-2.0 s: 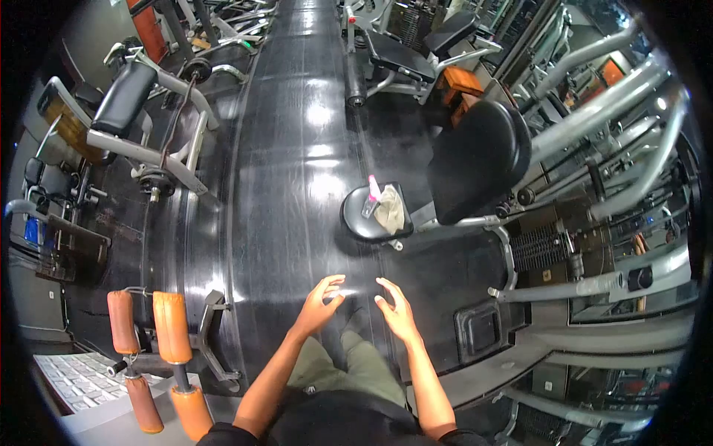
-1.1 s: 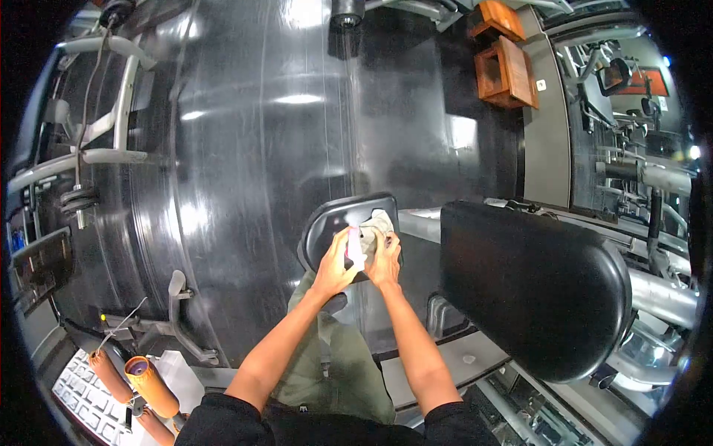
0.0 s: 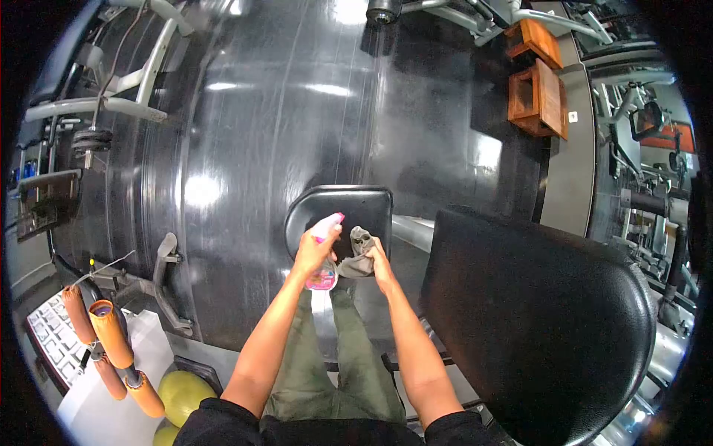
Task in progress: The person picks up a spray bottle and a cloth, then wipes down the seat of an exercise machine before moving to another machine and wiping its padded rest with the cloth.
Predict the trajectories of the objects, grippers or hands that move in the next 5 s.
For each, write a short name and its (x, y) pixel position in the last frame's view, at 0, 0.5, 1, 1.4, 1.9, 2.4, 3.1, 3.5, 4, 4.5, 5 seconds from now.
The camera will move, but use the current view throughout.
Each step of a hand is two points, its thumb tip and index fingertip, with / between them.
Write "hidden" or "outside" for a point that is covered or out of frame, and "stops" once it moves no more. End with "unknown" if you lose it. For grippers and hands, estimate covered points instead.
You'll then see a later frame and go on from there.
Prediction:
beige cleaning cloth: (359, 254) (362, 248) (380, 220) (381, 229) (378, 223) (387, 199) (396, 212) (369, 224) (373, 215) (359, 197) (348, 189)
left hand: (339, 227)/(339, 220) (319, 220)/(323, 229) (319, 213)/(326, 216) (315, 208)/(324, 214) (314, 209)/(324, 213) (314, 210)/(322, 216) (313, 211)/(320, 217) (310, 209)/(321, 219) (311, 210)/(324, 216) (293, 227)/(310, 229) (291, 224)/(310, 229)
right hand: (367, 249)/(361, 238) (355, 248)/(369, 233) (378, 217)/(390, 200) (384, 228)/(389, 208) (382, 217)/(389, 204) (380, 186)/(395, 182) (395, 214)/(405, 205) (375, 228)/(377, 208) (374, 217)/(375, 198) (354, 203)/(358, 192) (344, 198)/(346, 183)

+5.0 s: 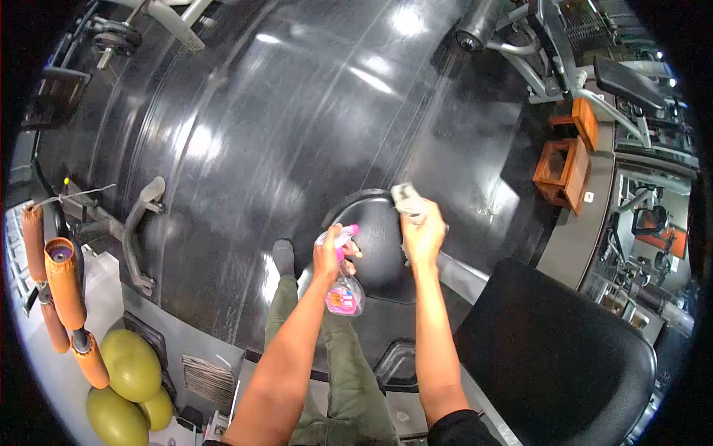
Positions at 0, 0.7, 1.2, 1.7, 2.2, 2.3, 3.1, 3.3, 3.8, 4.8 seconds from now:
clear spray bottle with pink nozzle: (343, 280) (342, 281) (340, 281) (337, 288) (311, 267) (313, 266) (315, 277) (315, 274) (314, 271) (306, 265)
beige cleaning cloth: (409, 205) (387, 198) (348, 200) (377, 204) (369, 217) (351, 237) (346, 230) (341, 216) (369, 231) (389, 252)
left hand: (336, 223)/(350, 234) (336, 224)/(350, 237) (337, 226)/(350, 234) (345, 244)/(362, 251) (336, 258)/(313, 256) (339, 259)/(315, 257) (339, 261)/(321, 262) (338, 259)/(320, 264) (337, 262)/(320, 263) (334, 263)/(316, 258)
right hand: (405, 215)/(414, 199) (370, 192)/(380, 181) (349, 206)/(346, 190) (376, 219)/(368, 197) (373, 224)/(369, 202) (357, 237)/(344, 220) (333, 240)/(328, 226) (347, 220)/(339, 205) (376, 246)/(365, 224) (390, 262)/(395, 238)

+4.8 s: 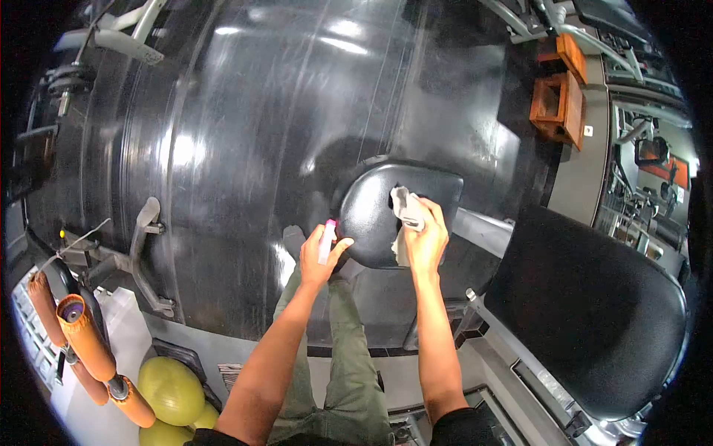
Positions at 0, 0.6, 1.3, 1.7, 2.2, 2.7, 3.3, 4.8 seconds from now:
clear spray bottle with pink nozzle: (323, 250) (342, 256) (369, 260) (370, 259) (371, 259) (373, 259) (368, 257) (321, 258)
beige cleaning cloth: (407, 219) (407, 229) (423, 259) (434, 242) (441, 232) (447, 238) (433, 264) (390, 270)
left hand: (352, 241)/(331, 240) (366, 235)/(360, 232) (395, 217)/(393, 218) (396, 212)/(391, 220) (394, 210)/(389, 216) (394, 210)/(390, 221) (390, 205)/(386, 213) (360, 242)/(345, 231)
right hand: (410, 228)/(411, 202) (410, 237)/(415, 213) (425, 264)/(431, 241) (432, 248)/(445, 232) (453, 213)/(457, 217) (447, 228)/(455, 226) (431, 269)/(442, 255) (399, 279)/(388, 265)

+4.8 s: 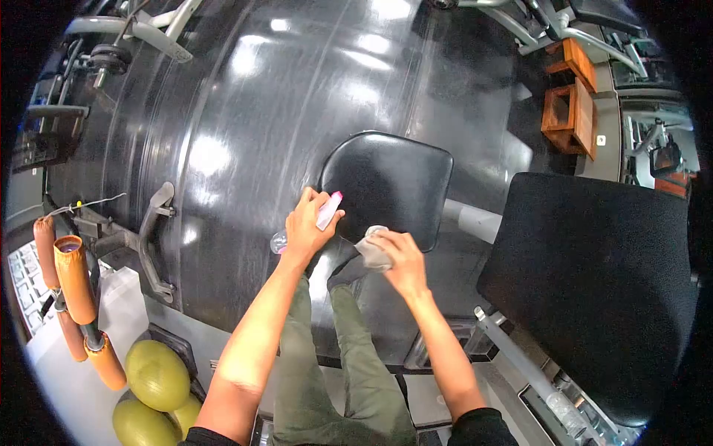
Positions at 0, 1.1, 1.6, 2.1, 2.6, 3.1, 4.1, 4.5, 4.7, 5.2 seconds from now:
clear spray bottle with pink nozzle: (303, 226) (295, 226) (276, 250) (253, 244) (266, 235) (304, 205) (319, 208) stops
beige cleaning cloth: (374, 249) (371, 217) (326, 205) (307, 201) (324, 253) (350, 253) (372, 258) (416, 261) (379, 261) (447, 210)
left hand: (343, 214)/(329, 203) (325, 214)/(318, 206) (296, 233)/(290, 232) (264, 229)/(260, 231) (282, 221)/(276, 223) (341, 203)/(334, 193) (362, 218)/(353, 195) (363, 219)/(352, 198) stops
right hand: (385, 262)/(371, 240) (377, 221)/(379, 199) (337, 212)/(326, 182) (320, 200)/(313, 188) (337, 264)/(326, 241) (361, 248)/(363, 249) (387, 250)/(391, 255) (422, 251)/(424, 250) (394, 254)/(399, 257) (443, 210)/(453, 208)

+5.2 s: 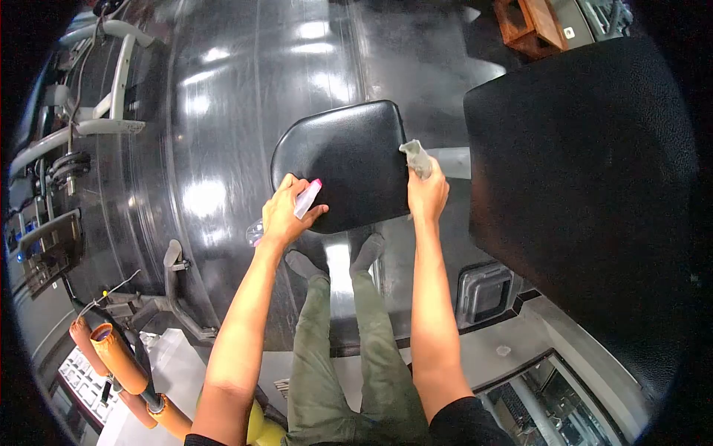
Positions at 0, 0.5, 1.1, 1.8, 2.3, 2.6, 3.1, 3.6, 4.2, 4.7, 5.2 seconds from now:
clear spray bottle with pink nozzle: (282, 217) (281, 216) (229, 280) (81, 371) hidden hidden hidden hidden hidden hidden hidden
beige cleaning cloth: (418, 163) (407, 169) (325, 250) (50, 301) hidden hidden hidden hidden hidden hidden hidden
left hand: (324, 209)/(308, 195) (326, 207)/(307, 194) (245, 257)/(239, 263) (68, 355)/(74, 359) unknown
right hand: (412, 165)/(424, 158) (402, 163)/(413, 153) (324, 227)/(319, 216) (38, 300)/(35, 257) unknown

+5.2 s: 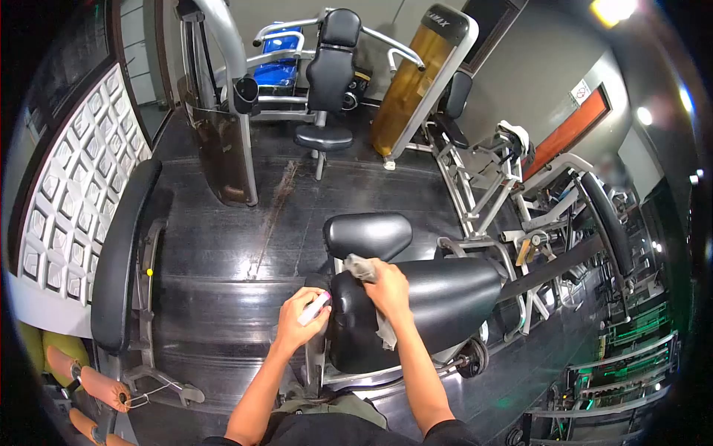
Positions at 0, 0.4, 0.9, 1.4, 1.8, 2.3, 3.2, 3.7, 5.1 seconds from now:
clear spray bottle with pink nozzle: (309, 318) (303, 316) (301, 316) (300, 316) (300, 317) (301, 316) (333, 332) (346, 338) (346, 339)
beige cleaning cloth: (370, 288) (374, 297) (371, 292) (362, 295) (361, 291) (364, 288) (390, 316) (398, 309) (414, 298)
left hand: (328, 309)/(320, 305) (324, 310)/(314, 310) (325, 311)/(312, 310) (325, 311)/(313, 309) (326, 311)/(314, 307) (325, 309)/(321, 292) (357, 314)/(347, 316) (363, 307)/(361, 304) (358, 303)/(359, 306)
right hand: (369, 281)/(369, 263) (379, 290)/(364, 272) (368, 284)/(351, 270) (367, 294)/(348, 280) (368, 289)/(349, 272) (376, 288)/(361, 269) (401, 308)/(385, 291) (402, 299)/(387, 287) (416, 283)/(401, 274)

